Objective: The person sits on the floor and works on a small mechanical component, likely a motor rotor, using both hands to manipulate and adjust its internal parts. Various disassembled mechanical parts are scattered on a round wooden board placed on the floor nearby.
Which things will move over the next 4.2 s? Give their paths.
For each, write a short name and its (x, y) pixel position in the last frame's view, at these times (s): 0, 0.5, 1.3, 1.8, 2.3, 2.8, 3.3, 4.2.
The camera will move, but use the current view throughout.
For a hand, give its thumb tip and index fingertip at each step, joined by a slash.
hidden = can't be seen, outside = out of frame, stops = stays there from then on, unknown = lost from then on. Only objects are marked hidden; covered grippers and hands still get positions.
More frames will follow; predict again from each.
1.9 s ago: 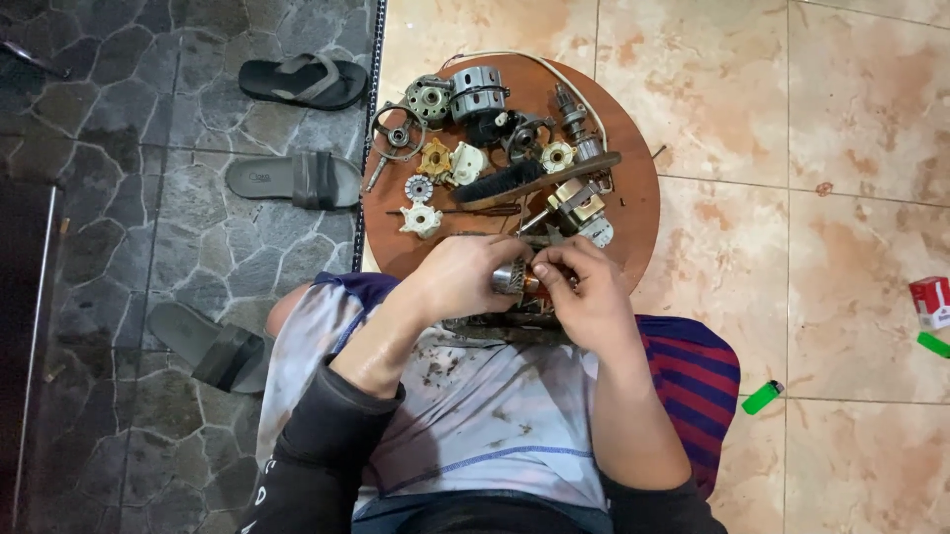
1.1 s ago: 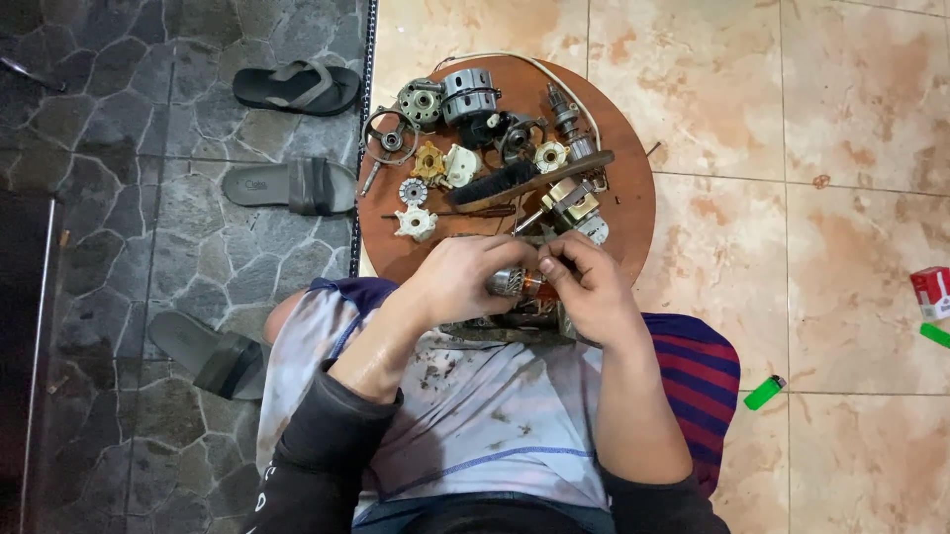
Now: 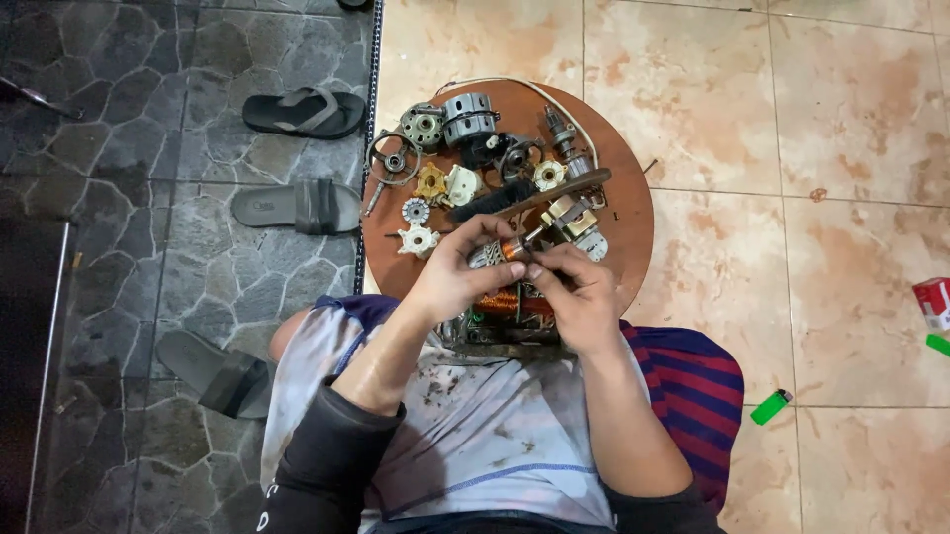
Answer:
small metal motor rotor with copper windings: (496, 254) (498, 248) (504, 270) (504, 278) (507, 289) stops
left hand: (519, 271)/(510, 236) (522, 266)/(513, 237) (520, 299)/(514, 249) (512, 305)/(511, 259) (495, 302)/(520, 259) (496, 309)/(515, 271) (503, 312)/(517, 273) (510, 306)/(534, 269)
right hand: (531, 269)/(530, 267) (537, 270)/(533, 262) (532, 273)/(527, 268) (531, 271)/(524, 264) (530, 289)/(532, 281) (531, 291)/(533, 286) (542, 283)/(537, 279) (536, 267)/(530, 263)

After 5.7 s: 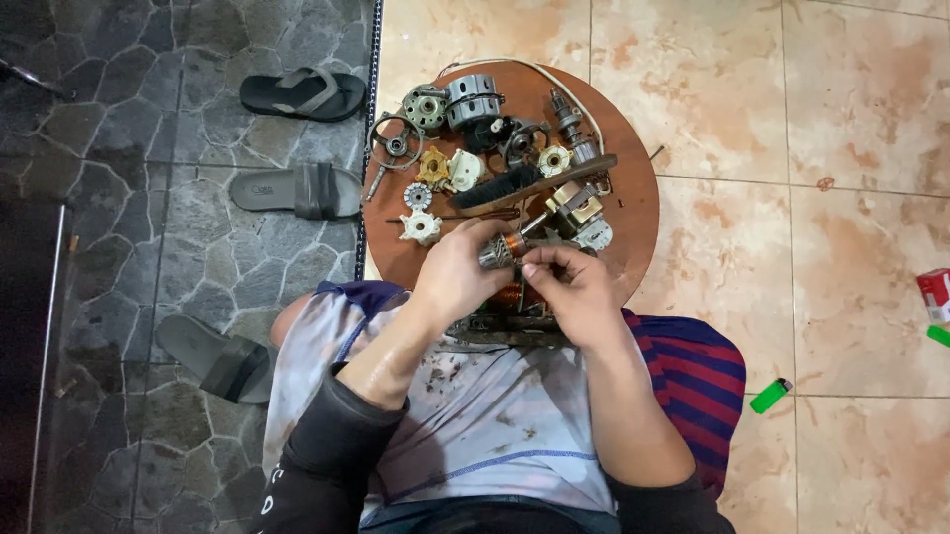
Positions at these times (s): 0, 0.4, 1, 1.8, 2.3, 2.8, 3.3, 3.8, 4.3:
small metal motor rotor with copper windings: (500, 251) (505, 268) (509, 279) (520, 289) (516, 285) (515, 287) (516, 288) (520, 272) (519, 270)
left hand: (511, 273)/(509, 229) (506, 288)/(513, 252) (497, 298)/(512, 262) (501, 304)/(520, 263) (514, 302)/(525, 267) (512, 301)/(523, 273) (526, 307)/(541, 274) (540, 298)/(536, 253) (541, 289)/(518, 250)
right hand: (526, 271)/(526, 262) (531, 265)/(525, 264) (535, 265)/(528, 270) (552, 278)/(543, 281) (551, 263)/(543, 270) (546, 269)/(544, 273) (546, 264)/(539, 270) (549, 264)/(537, 256) (544, 263)/(533, 256)

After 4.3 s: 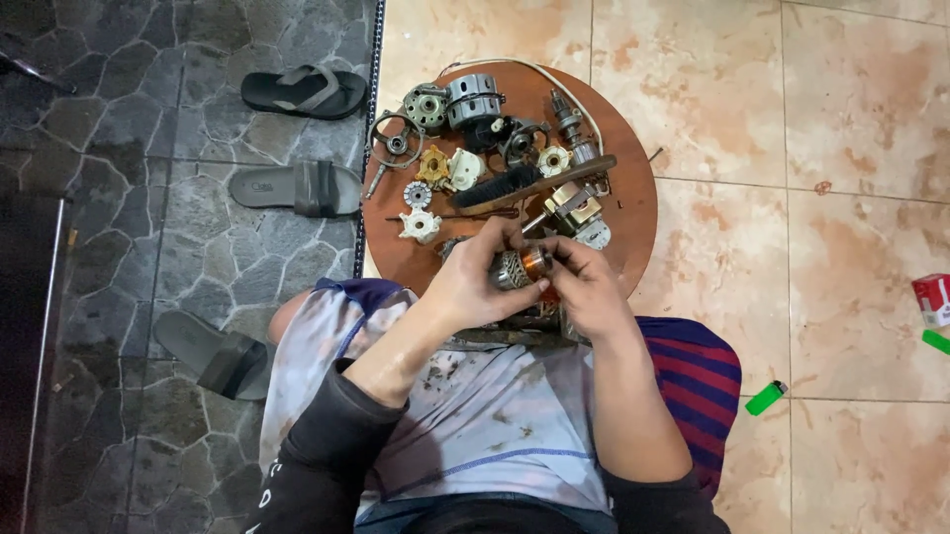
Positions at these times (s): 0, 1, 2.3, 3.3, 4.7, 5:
small metal motor rotor with copper windings: (520, 267) (521, 284) (516, 264) (503, 245) stops
left hand: (542, 286)/(519, 246) (537, 304)/(543, 265) (538, 286)/(526, 249) (543, 272)/(514, 235) (506, 262)/(489, 230) (508, 269)/(490, 231)
right hand: (544, 260)/(533, 254) (540, 252)/(532, 263) (545, 255)/(534, 248) (536, 257)/(528, 247) (511, 262)/(504, 241) (509, 265)/(503, 237)

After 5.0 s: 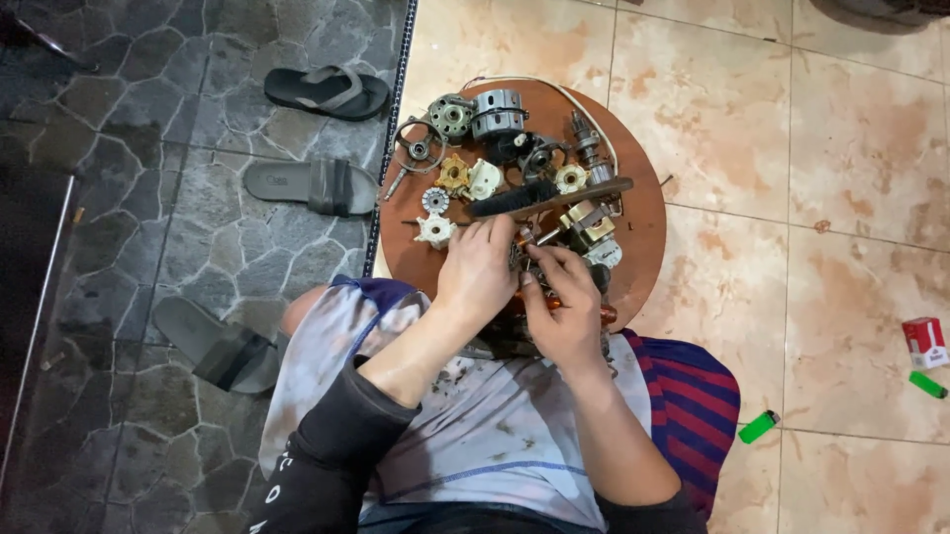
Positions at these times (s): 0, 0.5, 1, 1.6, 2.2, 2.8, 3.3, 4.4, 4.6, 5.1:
small metal motor rotor with copper windings: (518, 251) (521, 253) (532, 283) (525, 276) (523, 275) (528, 286) (532, 282) (527, 277) stops
left hand: (522, 276)/(510, 238) (517, 274)/(510, 238) (534, 308)/(527, 271) (526, 301)/(530, 255) (546, 293)/(540, 253) (538, 307)/(537, 270) (536, 304)/(540, 269) (532, 296)/(528, 273) stops
right hand: (531, 272)/(527, 244) (527, 277)/(524, 250) (581, 267)/(547, 243) (545, 278)/(548, 260) (547, 272)/(547, 258) (555, 271)/(554, 274) (573, 267)/(563, 280) (562, 276)/(561, 290) (561, 277)/(562, 293) (549, 268)/(550, 276)

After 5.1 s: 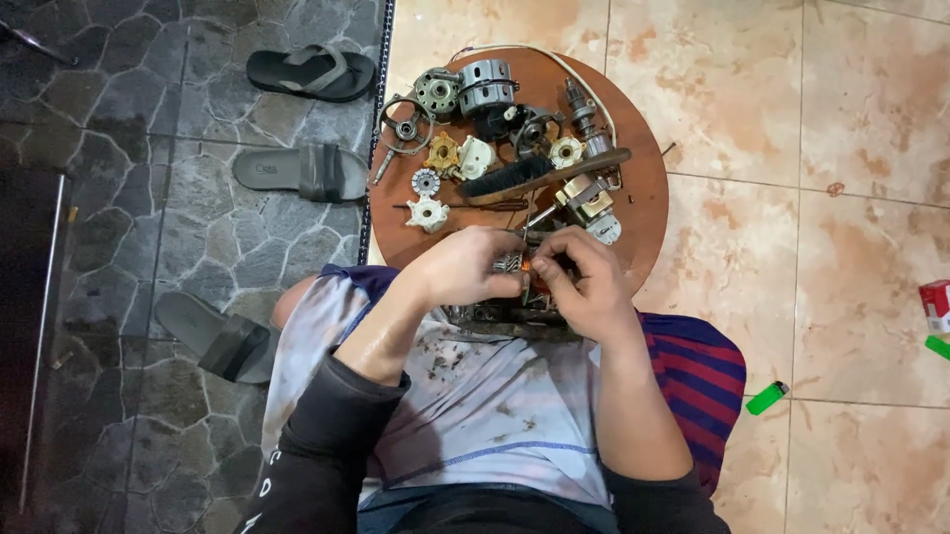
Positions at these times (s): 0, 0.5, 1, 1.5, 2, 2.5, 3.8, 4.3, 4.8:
small metal motor rotor with copper windings: (514, 264) (513, 257) (512, 247) (511, 245) (505, 237) (513, 269) (510, 233) stops
left hand: (526, 283)/(518, 264) (526, 285)/(524, 254) (518, 256)/(532, 247) (505, 233)/(509, 250) (511, 240)/(520, 223) (520, 288)/(538, 255) (524, 237)/(526, 222) (511, 225)/(514, 215) (513, 225)/(514, 219)
right hand: (539, 253)/(541, 261) (543, 242)/(538, 254) (556, 245)/(540, 236) (530, 256)/(532, 251) (525, 261)/(521, 252) (549, 256)/(544, 254) (548, 247)/(546, 246) (545, 245)/(539, 244) (544, 245)/(531, 236)

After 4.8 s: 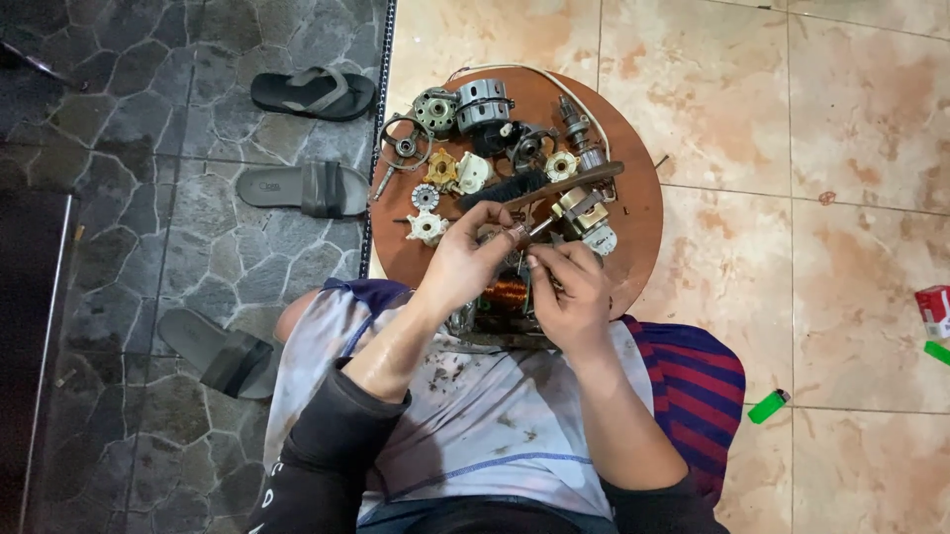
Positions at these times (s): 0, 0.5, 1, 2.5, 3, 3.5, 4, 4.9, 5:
small metal motor rotor with copper windings: (502, 237) (503, 249) (506, 260) (495, 242) (491, 233) (508, 249) (509, 251) (506, 244) (506, 244)
left hand: (509, 236)/(509, 230) (523, 258)/(513, 236) (521, 277)/(514, 254) (509, 254)/(507, 248) (504, 235)/(507, 224) (509, 243)/(515, 233) (514, 245)/(519, 233) (519, 245)/(524, 241) (518, 246)/(523, 242)
right hand: (539, 254)/(526, 245) (539, 256)/(532, 260) (539, 255)/(532, 264) (542, 268)/(542, 276) (537, 267)/(543, 283) (537, 264)/(528, 252) (531, 265)/(527, 259) (548, 267)/(539, 264) (547, 268)/(535, 263)

